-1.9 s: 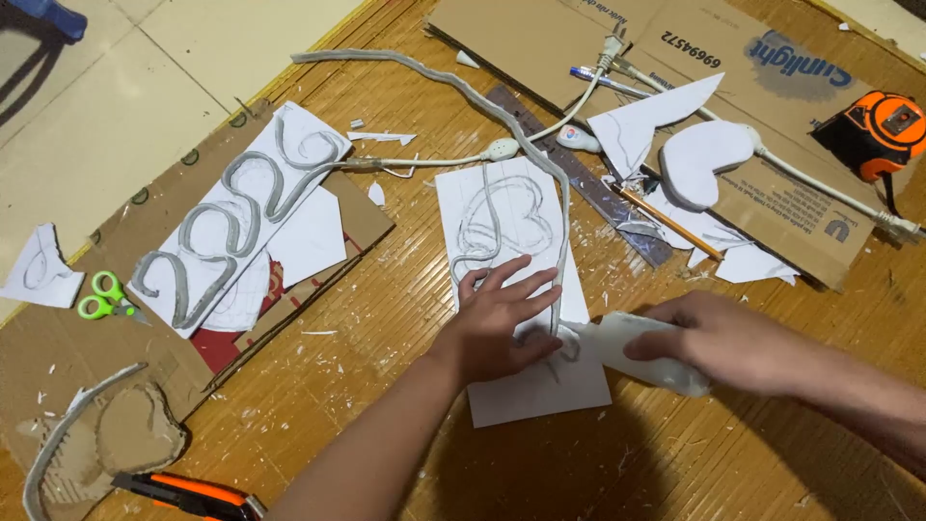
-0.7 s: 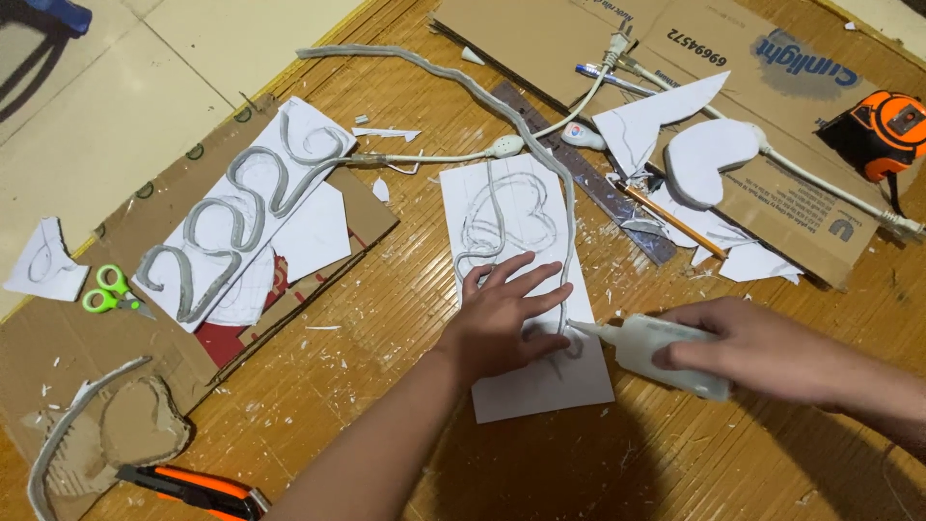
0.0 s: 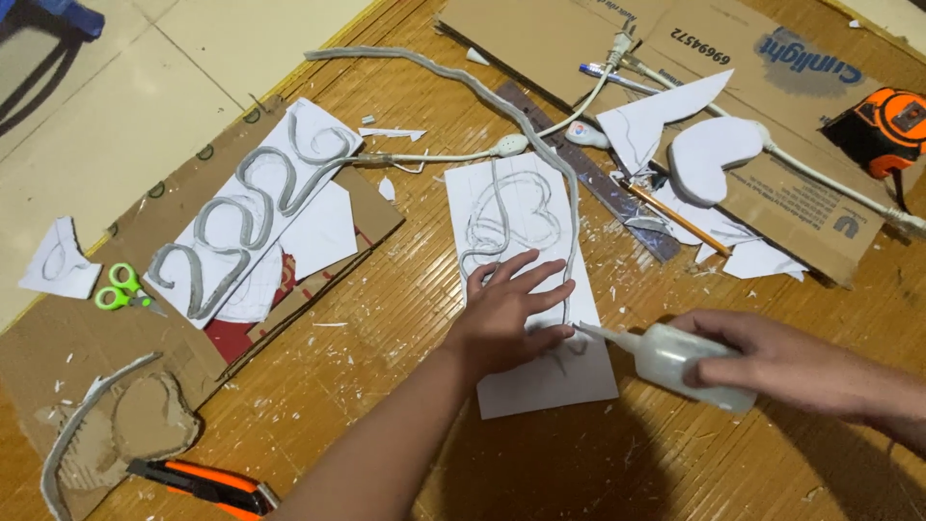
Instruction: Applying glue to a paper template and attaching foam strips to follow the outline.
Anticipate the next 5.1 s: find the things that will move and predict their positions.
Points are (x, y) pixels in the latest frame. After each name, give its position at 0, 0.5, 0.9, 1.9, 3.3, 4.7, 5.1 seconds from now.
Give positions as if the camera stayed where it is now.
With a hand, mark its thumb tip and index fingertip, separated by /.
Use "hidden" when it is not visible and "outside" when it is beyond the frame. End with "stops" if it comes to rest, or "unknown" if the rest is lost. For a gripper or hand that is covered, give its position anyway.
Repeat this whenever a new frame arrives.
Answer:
translucent white glue bottle: (690, 365) (704, 318) (700, 284) stops
right hand: (692, 380)/(665, 353) (709, 365)/(695, 294) (693, 334)/(689, 260) (658, 383)/(631, 310) (647, 362)/(644, 349) (649, 368)/(633, 345) (650, 377)/(636, 362)

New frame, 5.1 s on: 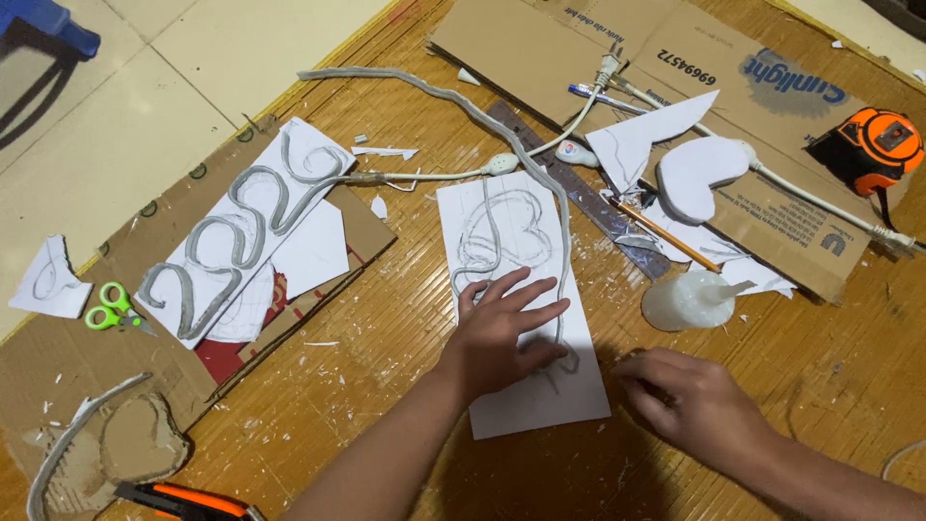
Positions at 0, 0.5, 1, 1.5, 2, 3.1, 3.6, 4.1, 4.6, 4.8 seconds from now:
right hand: (637, 391)/(624, 377) (637, 392)/(625, 380) (641, 390)/(627, 380) (647, 393)/(637, 385) (620, 371)/(603, 365) (611, 382)/(565, 332) (608, 390)/(568, 351) (604, 399)/(586, 387) (592, 402)/(598, 400) (598, 400)/(605, 399)

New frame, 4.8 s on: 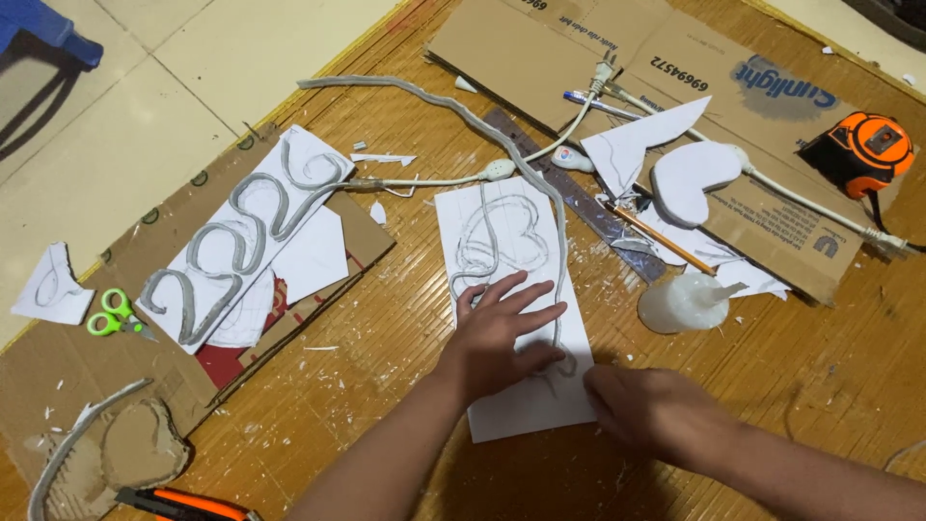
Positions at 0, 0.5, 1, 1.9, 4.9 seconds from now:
right hand: (595, 401)/(602, 399) (622, 406)/(617, 398) (631, 398)/(608, 375) (630, 389)/(601, 363) (586, 406)/(552, 359)

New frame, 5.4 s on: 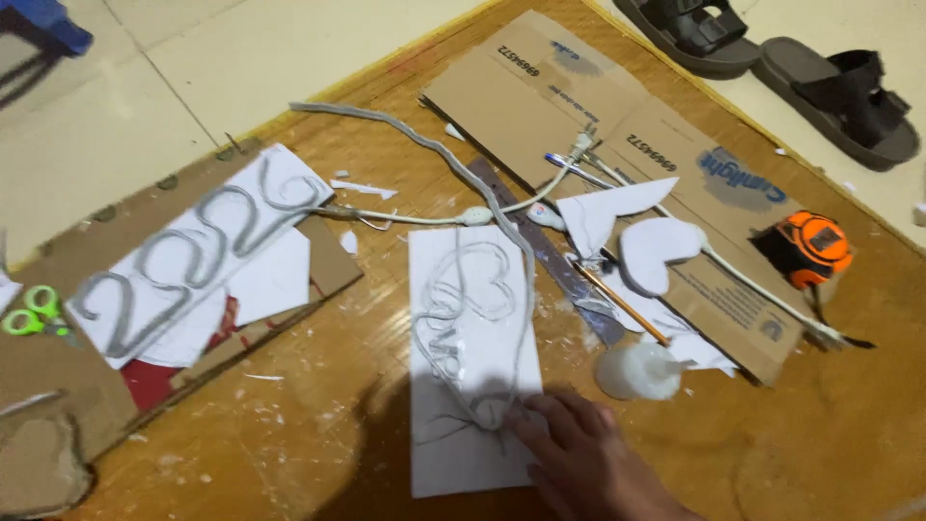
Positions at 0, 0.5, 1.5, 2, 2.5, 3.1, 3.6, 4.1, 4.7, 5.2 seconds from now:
right hand: (541, 473)/(511, 419) (527, 466)/(504, 408) (528, 455)/(502, 395) (536, 450)/(509, 385) stops

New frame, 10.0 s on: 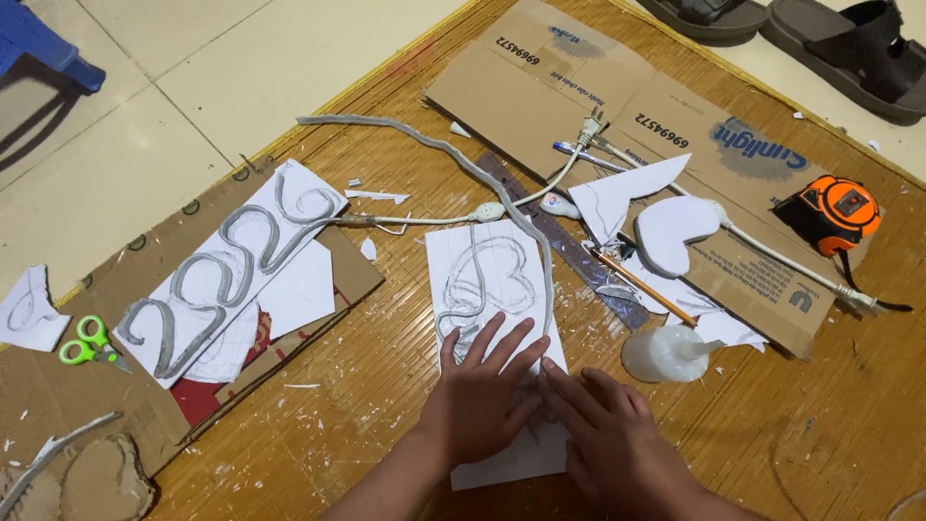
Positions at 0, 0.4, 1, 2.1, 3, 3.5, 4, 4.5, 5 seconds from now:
right hand: (578, 451)/(546, 383) (577, 451)/(547, 384) (580, 452)/(547, 388) (577, 454)/(547, 386) (574, 463)/(548, 388) (578, 466)/(544, 395) (586, 452)/(546, 389) (558, 397)/(548, 333) (561, 384)/(542, 325)

